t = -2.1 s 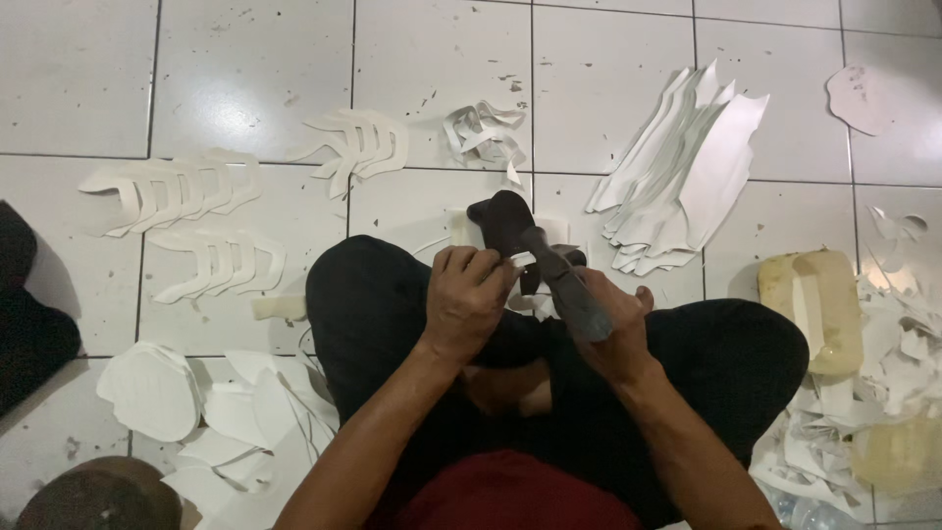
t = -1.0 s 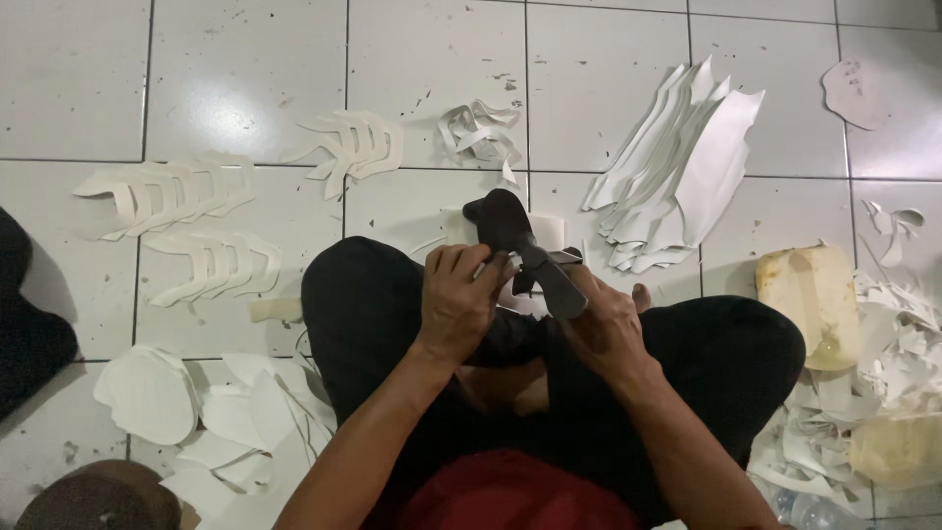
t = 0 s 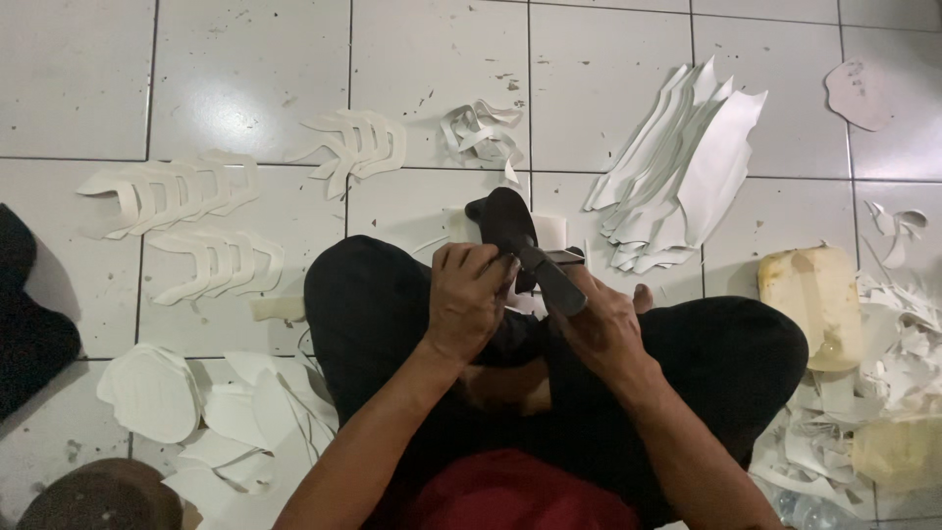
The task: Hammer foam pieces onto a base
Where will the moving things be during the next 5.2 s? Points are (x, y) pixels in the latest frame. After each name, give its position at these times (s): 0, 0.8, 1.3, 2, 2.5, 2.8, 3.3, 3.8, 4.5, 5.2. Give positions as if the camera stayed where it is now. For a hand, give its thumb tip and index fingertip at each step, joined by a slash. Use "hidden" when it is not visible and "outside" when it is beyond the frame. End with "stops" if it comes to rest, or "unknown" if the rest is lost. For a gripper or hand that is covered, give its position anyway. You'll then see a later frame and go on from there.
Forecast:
white U-shaped foam strip: (515, 265) (514, 272) (512, 266) (515, 261) (520, 255) (524, 253) (517, 259) (516, 257) (514, 263) (540, 255)

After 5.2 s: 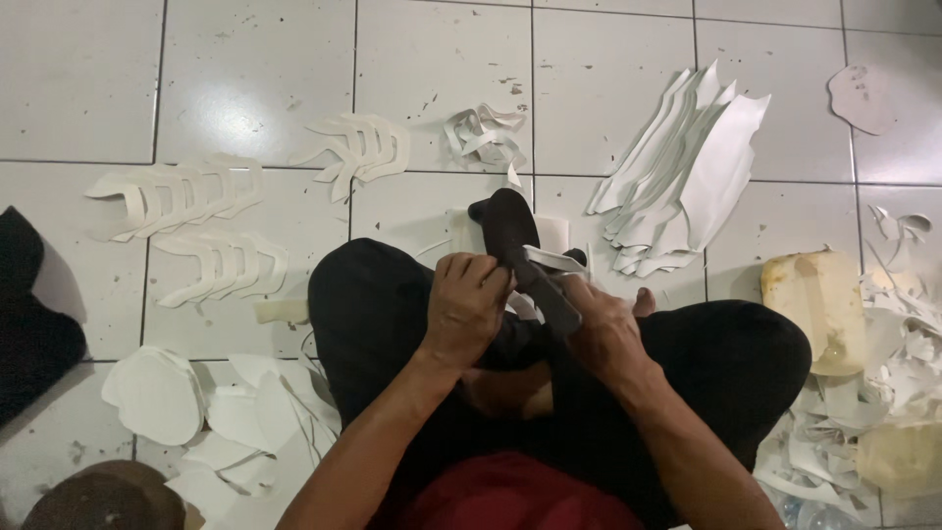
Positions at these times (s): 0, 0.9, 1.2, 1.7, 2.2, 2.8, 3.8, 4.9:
dark metal cobbler's hammer: (546, 294) (548, 290) (548, 289) (550, 290) (553, 280) (556, 277) (563, 281) (547, 283)
white U-shaped foam strip: (542, 258) (543, 249) (545, 252) (539, 249) (540, 248) (517, 259) (522, 259) (544, 252)
left hand: (517, 272)/(506, 277) (519, 268)/(508, 268) (518, 273)/(506, 263) (516, 272)/(507, 271) (520, 259)/(508, 254) stops
right hand: (559, 310)/(560, 296) (561, 302)/(560, 285) (557, 312)/(559, 282) (557, 307)/(559, 287) (568, 308)/(570, 287) (563, 297)/(570, 281) (572, 298)/(574, 282) (566, 305)/(563, 290)

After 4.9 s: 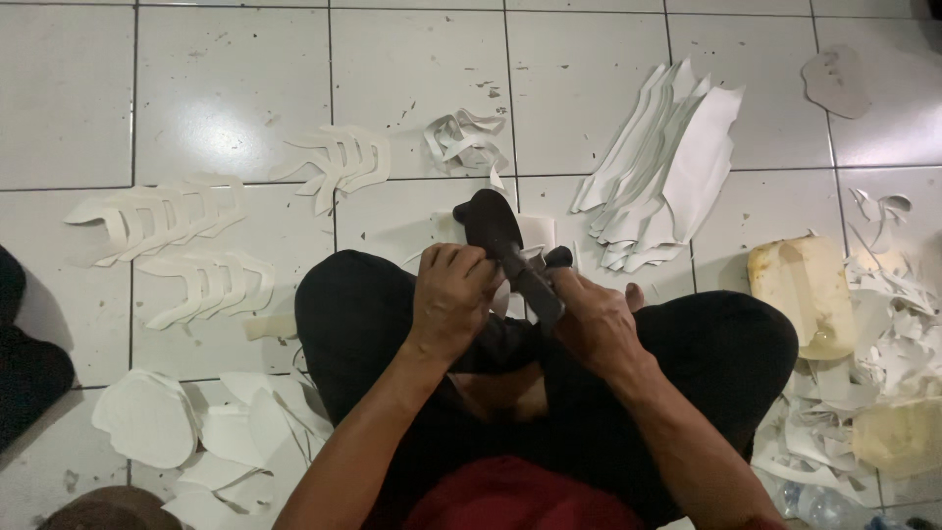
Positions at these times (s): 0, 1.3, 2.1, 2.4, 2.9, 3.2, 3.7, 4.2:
white U-shaped foam strip: (527, 255) (503, 276) (504, 262) (505, 261) (506, 268) (503, 267) (502, 265) (507, 259)
right hand: (554, 306)/(550, 291) (551, 311)/(554, 292) (545, 301)/(551, 284) (546, 296)/(549, 280) (550, 303)/(545, 282) (550, 299)/(546, 286) (548, 310)/(551, 283) (555, 287)/(555, 277)

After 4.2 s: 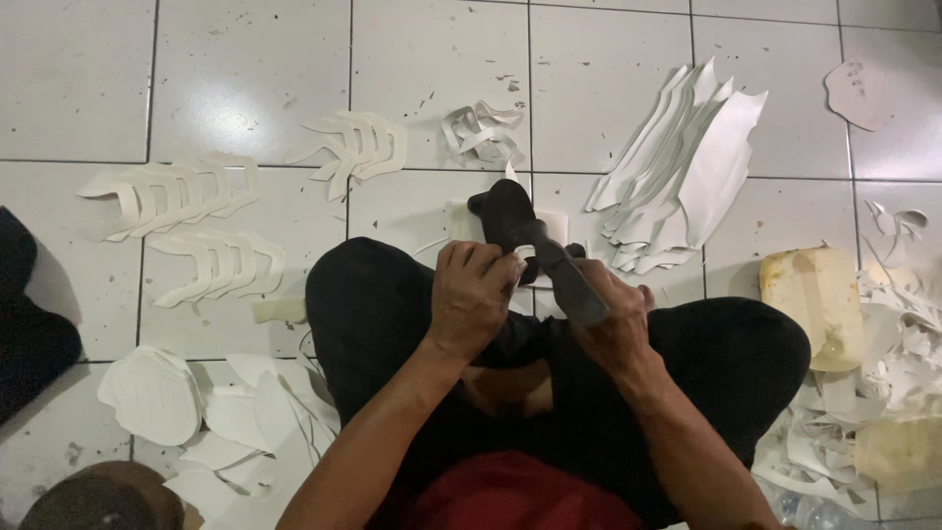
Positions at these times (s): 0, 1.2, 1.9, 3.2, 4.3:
dark metal cobbler's hammer: (567, 280) (558, 274) (563, 272) (556, 264) (559, 264)
left hand: (525, 263)/(517, 260) (527, 262)/(520, 256) (531, 257)/(516, 258) (527, 243)/(517, 245) (522, 258)/(510, 261)

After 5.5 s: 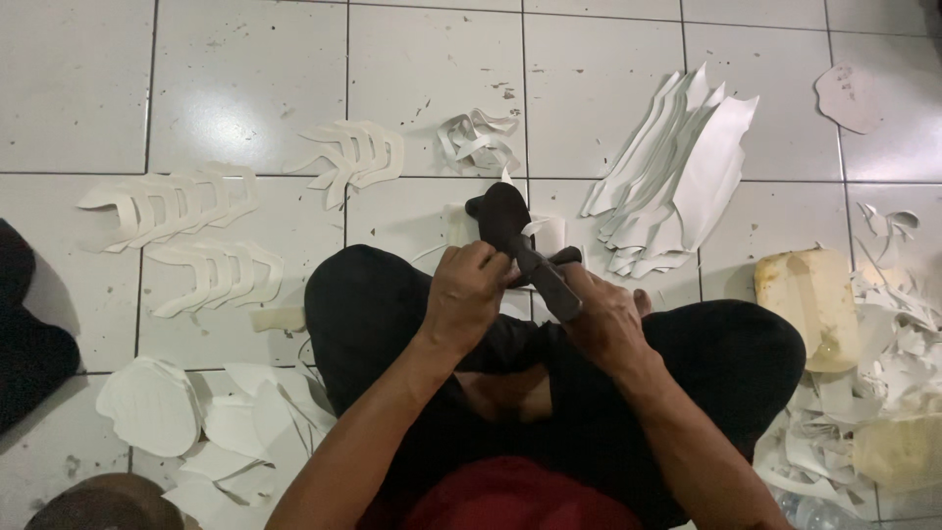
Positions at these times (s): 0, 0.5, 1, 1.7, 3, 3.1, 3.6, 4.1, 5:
dark metal cobbler's hammer: (548, 281) (557, 271) (536, 285) (559, 286) (623, 212) (623, 214) (588, 234) stops
white U-shaped foam strip: (527, 240) (517, 257) (527, 237) (513, 259) (519, 252) (517, 255) (547, 273) (596, 286) (557, 297)
left hand: (515, 268)/(504, 271) (515, 271)/(505, 273) (513, 272)/(500, 272) (513, 274)/(497, 272) (510, 272)/(503, 272) (512, 270)/(505, 268) (540, 294)/(535, 294) (570, 309)/(572, 315) (569, 301)/(561, 298)
right hand: (559, 298)/(564, 285) (562, 293)/(569, 275) (563, 318)/(558, 288) (574, 297)/(569, 284) (597, 222)/(616, 234) (602, 210)/(609, 226) (576, 222)/(582, 235) (673, 280)/(599, 272) (594, 312)/(587, 304)

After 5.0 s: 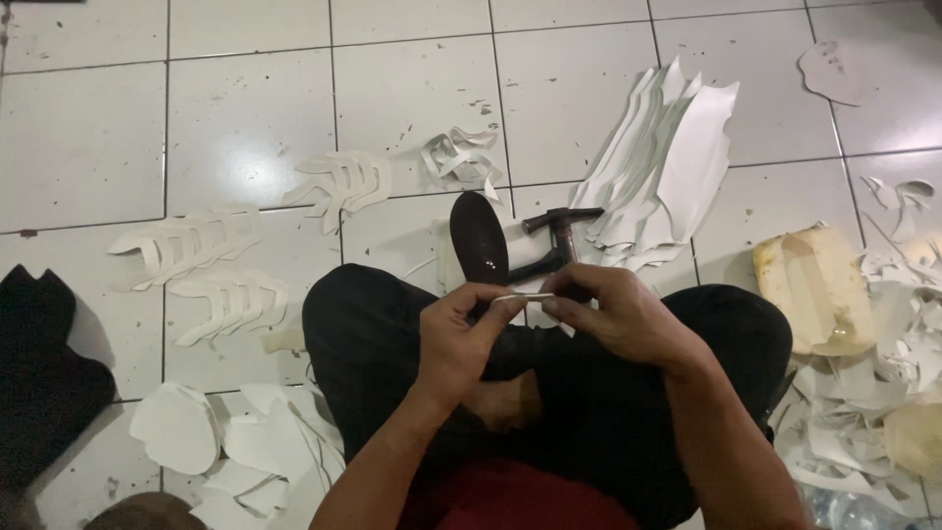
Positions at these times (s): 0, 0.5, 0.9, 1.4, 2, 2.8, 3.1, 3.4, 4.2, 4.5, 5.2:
white U-shaped foam strip: (524, 297) (496, 248) (504, 238) (466, 133) (458, 159) stops
white U-shaped foam strip: (328, 191) (328, 191) (328, 191) (328, 191) (328, 191) (328, 191) (328, 191) (328, 191) (330, 189) (317, 210) (492, 317)
left hand: (521, 298)/(516, 296) (471, 259)/(471, 237) (478, 240)/(481, 236) (432, 123)/(441, 119) (432, 250)/(421, 250) (527, 345)/(519, 339) (463, 299)/(458, 302) (340, 226)/(330, 220) (324, 220)/(322, 218) (307, 219)/(311, 205) (475, 258)/(481, 251)
right hand: (548, 307)/(545, 300) (529, 252)/(512, 240) (531, 232)/(522, 210) (562, 192)/(555, 189) (542, 209)/(543, 206) (556, 261)/(568, 252) (553, 260)/(564, 252) (570, 244)/(575, 243) (564, 259)/(573, 249) (556, 246)/(570, 238) (569, 260)/(591, 240)

